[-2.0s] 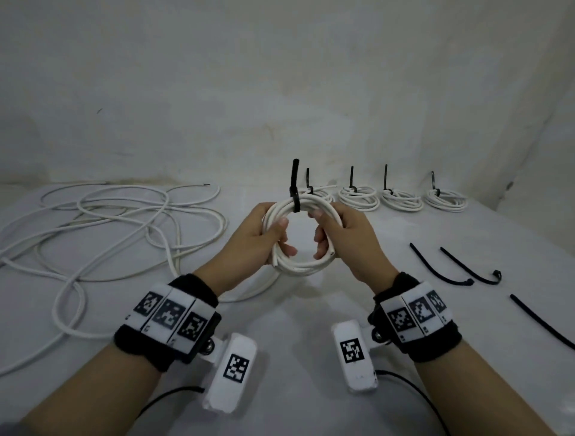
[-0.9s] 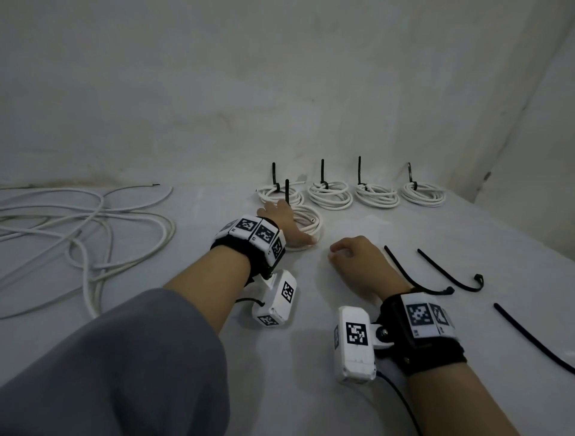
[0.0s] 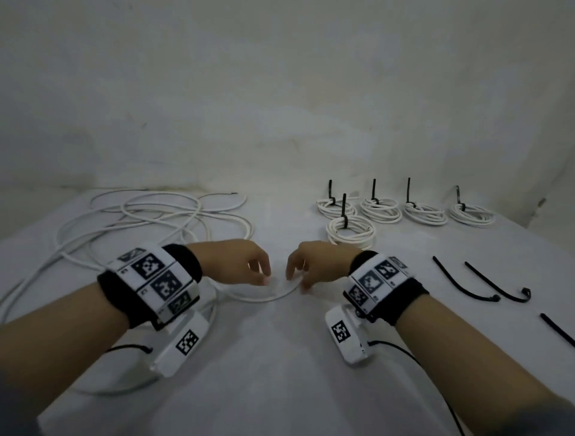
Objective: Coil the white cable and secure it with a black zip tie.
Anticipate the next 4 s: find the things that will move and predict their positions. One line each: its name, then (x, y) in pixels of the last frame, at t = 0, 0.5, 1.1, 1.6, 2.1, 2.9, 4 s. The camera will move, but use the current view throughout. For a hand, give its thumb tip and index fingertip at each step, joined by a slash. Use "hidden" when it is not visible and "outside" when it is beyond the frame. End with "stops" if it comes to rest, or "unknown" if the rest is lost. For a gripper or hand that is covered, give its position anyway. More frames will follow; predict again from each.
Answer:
white cable: (256, 298) (271, 271) (265, 247) (269, 174) (279, 133) (230, 157) (284, 187)
left hand: (271, 282)/(271, 276) (254, 266)/(259, 269) (258, 200)/(267, 212) (237, 177)/(232, 213) (216, 137)/(230, 148) (175, 126)/(178, 134) (260, 147)/(264, 176)
right hand: (299, 289)/(289, 277) (292, 274)/(286, 279) (269, 235)/(272, 237) (289, 169)/(293, 176) (315, 173)/(316, 170) (269, 209)/(251, 199) (300, 149)/(288, 164)

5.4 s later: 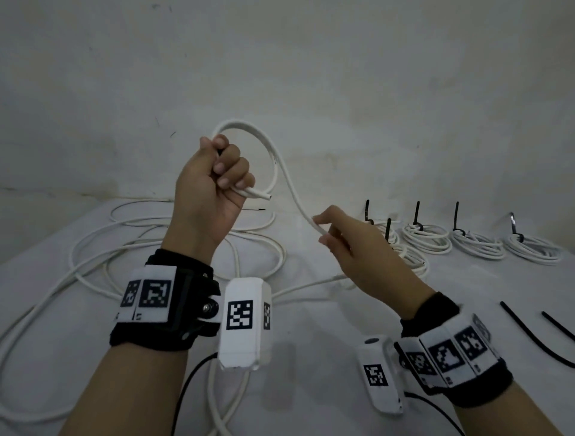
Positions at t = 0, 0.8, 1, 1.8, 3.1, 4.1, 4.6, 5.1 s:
white cable: (256, 162) (324, 219) (335, 221) (347, 221) (325, 207) (342, 225) (343, 219) (344, 214)
left hand: (211, 136)/(222, 147) (314, 182)/(321, 207) (326, 183)/(325, 208) (328, 177)/(329, 200) (305, 165)/(315, 191) (327, 178)/(327, 206) (335, 166)/(338, 201) (320, 161)/(317, 196)
right hand: (323, 235)/(313, 224) (325, 207)/(335, 207) (353, 187)/(350, 174) (370, 180)/(356, 188) (320, 241)/(347, 223) (369, 183)/(369, 168) (368, 193)/(362, 162) (368, 185)/(362, 162)

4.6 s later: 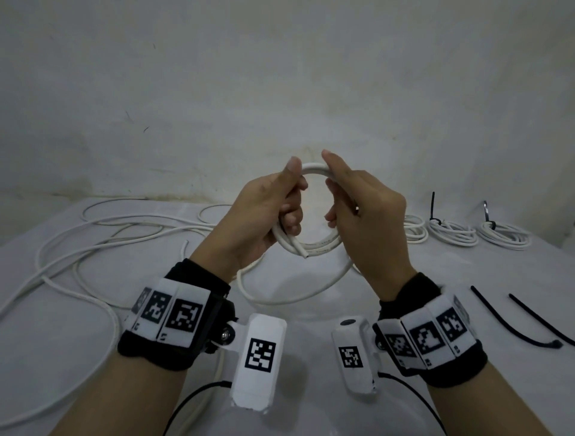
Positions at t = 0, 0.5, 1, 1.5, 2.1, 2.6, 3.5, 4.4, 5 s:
white cable: (310, 209) (309, 204) (230, 157) (210, 159) (291, 216) (307, 222) (301, 226) (301, 208) (286, 198)
left hand: (297, 156)/(303, 191) (284, 151)/(281, 187) (174, 119)/(182, 147) (166, 120)/(179, 149) (291, 166)/(287, 198) (310, 168)/(294, 200) (305, 172)/(300, 191) (277, 151)/(276, 186) (253, 149)/(258, 178)
right hand: (335, 183)/(327, 152) (333, 175)/(326, 151) (321, 208)/(322, 190) (314, 210)/(282, 208) (292, 205)/(309, 203) (334, 177)/(334, 178) (327, 193)/(305, 170) (345, 178)/(340, 188) (326, 177)/(305, 163)

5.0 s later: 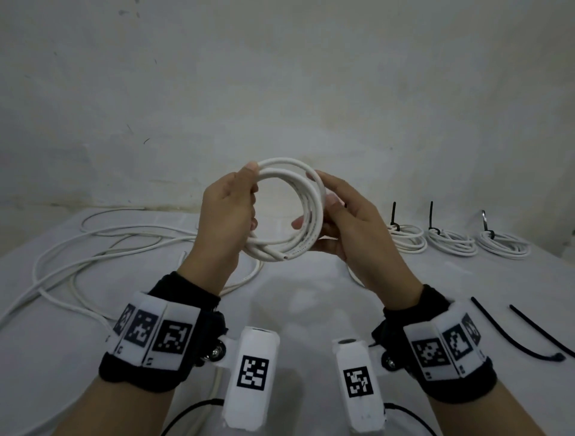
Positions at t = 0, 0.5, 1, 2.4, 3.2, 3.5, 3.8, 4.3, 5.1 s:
white cable: (284, 211) (307, 215) (309, 218) (294, 218) (298, 229) (283, 204) (289, 207) (297, 214) (311, 225)
left hand: (251, 163)/(256, 191) (277, 169)/(288, 196) (284, 169)/(297, 199) (270, 163)/(271, 185) (284, 166)/(279, 205) (251, 147)/(256, 185) (257, 151)/(262, 188) (265, 163)/(270, 197) (290, 172)/(290, 207)
right hand: (324, 190)/(303, 177) (331, 206)/(320, 201) (325, 197)/(318, 161) (312, 189)/(308, 182) (298, 215)/(299, 175) (283, 254)/(290, 233) (291, 250)/(295, 237) (289, 248)/(300, 245) (334, 182)/(316, 185)

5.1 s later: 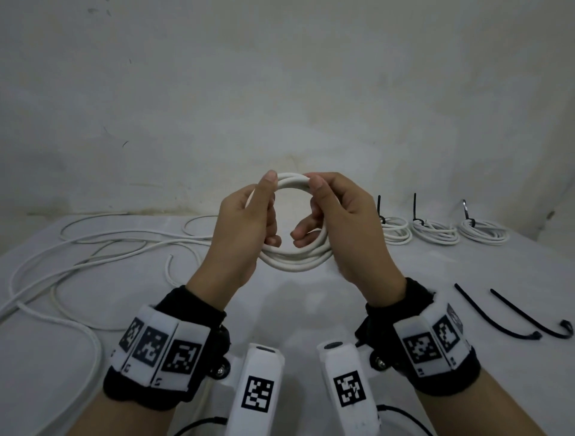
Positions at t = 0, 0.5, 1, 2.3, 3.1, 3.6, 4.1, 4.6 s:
white cable: (295, 222) (390, 300) (417, 341) (312, 341) (300, 349) (298, 355) (299, 368) (299, 364)
black zip tie: hidden outside outside (322, 298) (317, 298) (306, 308) (307, 319) (305, 330)
left hand: (271, 170)/(272, 205) (380, 256)/(396, 252) (397, 287)/(413, 293) (297, 294)/(323, 290) (316, 299)/(318, 300) (304, 295)/(316, 298) (308, 296)/(325, 312) (309, 296)/(316, 316)
right hand: (315, 178)/(298, 182) (416, 258)/(398, 264) outside (316, 287)/(310, 303) (316, 279)/(306, 272) (316, 280)/(318, 279) (317, 283)/(314, 281) (316, 284)/(313, 280)

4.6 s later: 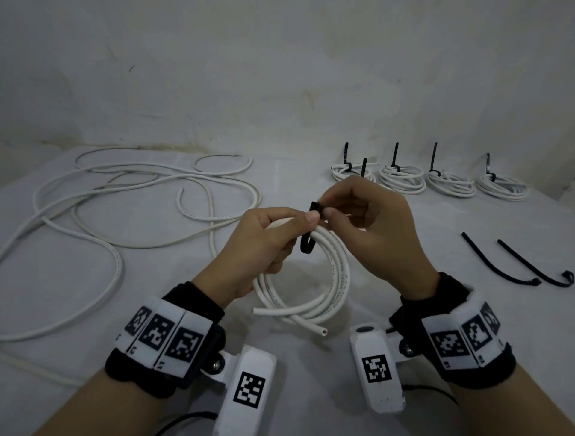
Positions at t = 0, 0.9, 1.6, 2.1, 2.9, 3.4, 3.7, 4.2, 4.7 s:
white cable: (302, 275) (298, 275) (303, 252) (310, 244) (295, 225) (301, 223) (303, 226) (299, 229) (290, 222)
black zip tie: (312, 221) (325, 214) (309, 184) (320, 183) (286, 161) (294, 165) (294, 168) (297, 171) (281, 165)
left hand: (317, 216)/(322, 235) (317, 228)/(318, 220) (261, 187)/(295, 209) (279, 193)/(296, 227) (253, 180)/(272, 209) (262, 182)/(283, 210) (260, 180)/(282, 211) (262, 181)/(281, 210) (249, 179)/(271, 207)
right hand: (324, 209)/(321, 205) (336, 186)/(338, 186) (306, 212)/(299, 196) (316, 201)/(313, 190) (299, 266)/(305, 254) (296, 249)/(317, 249) (297, 249)/(309, 250) (297, 274)/(305, 259) (321, 214)/(310, 197)

